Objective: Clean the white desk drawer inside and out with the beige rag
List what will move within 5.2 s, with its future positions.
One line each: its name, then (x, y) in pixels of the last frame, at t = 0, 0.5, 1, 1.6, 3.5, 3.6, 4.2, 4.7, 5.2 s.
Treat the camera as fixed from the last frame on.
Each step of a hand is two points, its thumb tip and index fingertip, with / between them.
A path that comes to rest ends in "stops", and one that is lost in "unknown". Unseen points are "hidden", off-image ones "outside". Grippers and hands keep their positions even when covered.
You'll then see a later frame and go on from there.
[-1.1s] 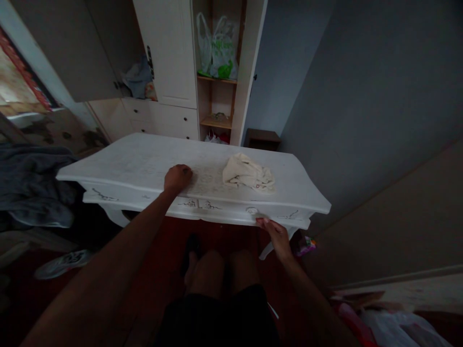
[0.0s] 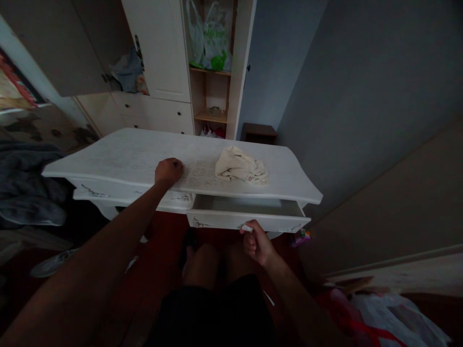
beige rag: (239, 166) (239, 166) (239, 166) (239, 166) (221, 199) (218, 215) (222, 220) (223, 222) (229, 212)
white desk drawer: (247, 214) (245, 237) (244, 248) (245, 250) hidden hidden (252, 251) (253, 253) (252, 249)
left hand: (181, 164)/(181, 165) (180, 164)/(181, 165) (181, 164)/(181, 165) (180, 163)/(181, 165) (238, 219)/(241, 198) (230, 227)/(237, 209) (237, 229)/(219, 202) (236, 235)/(217, 208) (227, 209)/(218, 197)
right hand: (246, 223)/(242, 232) (246, 275)/(238, 289) (246, 294)/(234, 307) (244, 296)/(234, 310) unknown

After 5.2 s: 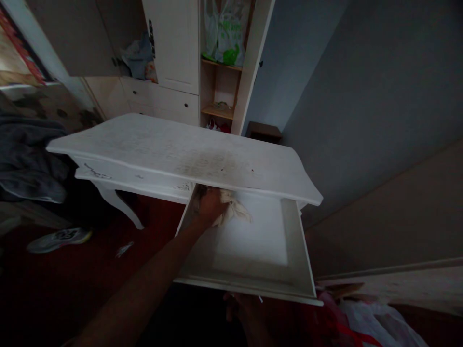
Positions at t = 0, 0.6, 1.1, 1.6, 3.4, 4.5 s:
beige rag: (227, 205) (229, 201) (271, 209) (274, 214) hidden (231, 205)
white desk drawer: (247, 243) (240, 241) (230, 240) (229, 242) (245, 242) (248, 245)
left hand: (226, 202)/(218, 190) (237, 194)/(227, 190) (276, 199)/(267, 194) (287, 208)/(285, 202) unknown
right hand: (234, 288)/(226, 296) (235, 286)/(222, 297) (227, 284)/(224, 277) (229, 285)/(221, 290) (235, 290)/(222, 296) (236, 290)/(226, 292)

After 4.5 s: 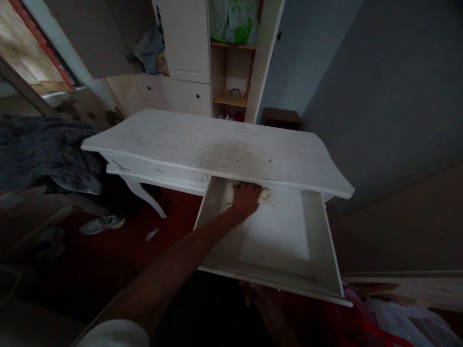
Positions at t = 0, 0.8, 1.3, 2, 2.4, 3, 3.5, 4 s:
beige rag: (247, 197) (277, 203) (286, 220) (281, 233) (280, 233) (273, 220) (242, 211) (233, 220)
white desk drawer: (266, 237) (248, 232) (248, 230) (247, 230) (248, 228) (250, 228) (258, 228) (264, 232)
left hand: (257, 201)/(259, 190) (304, 217)/(303, 209) (309, 258)/(306, 249) (317, 267)/(309, 254) (314, 266)/(309, 252) (305, 247)/(300, 234) (250, 233)/(254, 216) (218, 232)/(239, 223)
right hand: (254, 281)/(245, 281) (252, 280)/(240, 288) (253, 281)/(246, 298) (250, 278)/(244, 293) (249, 274)/(245, 292) (251, 277)/(243, 279) stops

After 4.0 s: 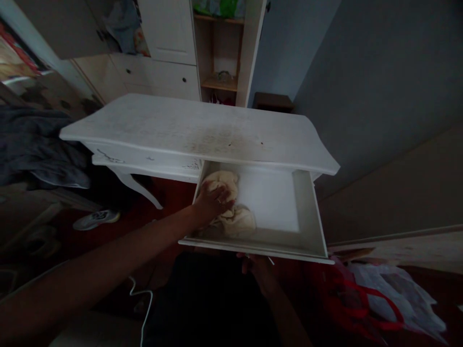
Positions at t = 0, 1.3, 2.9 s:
white desk drawer: (258, 211) (257, 214) (248, 209)
left hand: (214, 214)/(234, 205) (226, 183)/(236, 176) unknown

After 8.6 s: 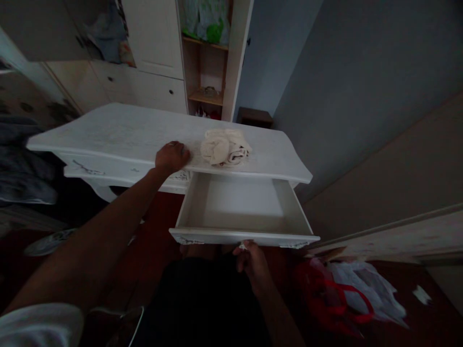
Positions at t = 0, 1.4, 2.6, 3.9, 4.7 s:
beige rag: (225, 148) (225, 148) (221, 150) (213, 190) (255, 197)
white desk drawer: (243, 211) (240, 183) stops
left hand: (188, 151)/(185, 150) (187, 151)/(184, 148) (180, 160)/(184, 157) stops
right hand: (244, 239)/(235, 252) (240, 181)/(233, 185) (208, 151)/(218, 137) (220, 194)/(209, 183) (260, 200)/(257, 185)

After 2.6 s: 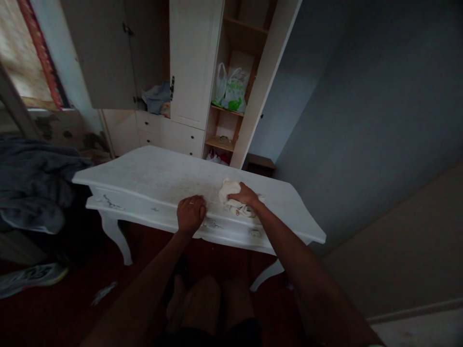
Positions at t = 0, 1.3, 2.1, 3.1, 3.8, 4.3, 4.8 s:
beige rag: (237, 198) (225, 237) (268, 251) (286, 259) (238, 256) (206, 255) (227, 266)
right hand: (227, 197)/(236, 185) (232, 243)/(223, 230) (274, 256)/(271, 238) (292, 248)/(300, 243) (249, 239)/(257, 235) (207, 237)/(216, 228) (221, 249)/(220, 237)

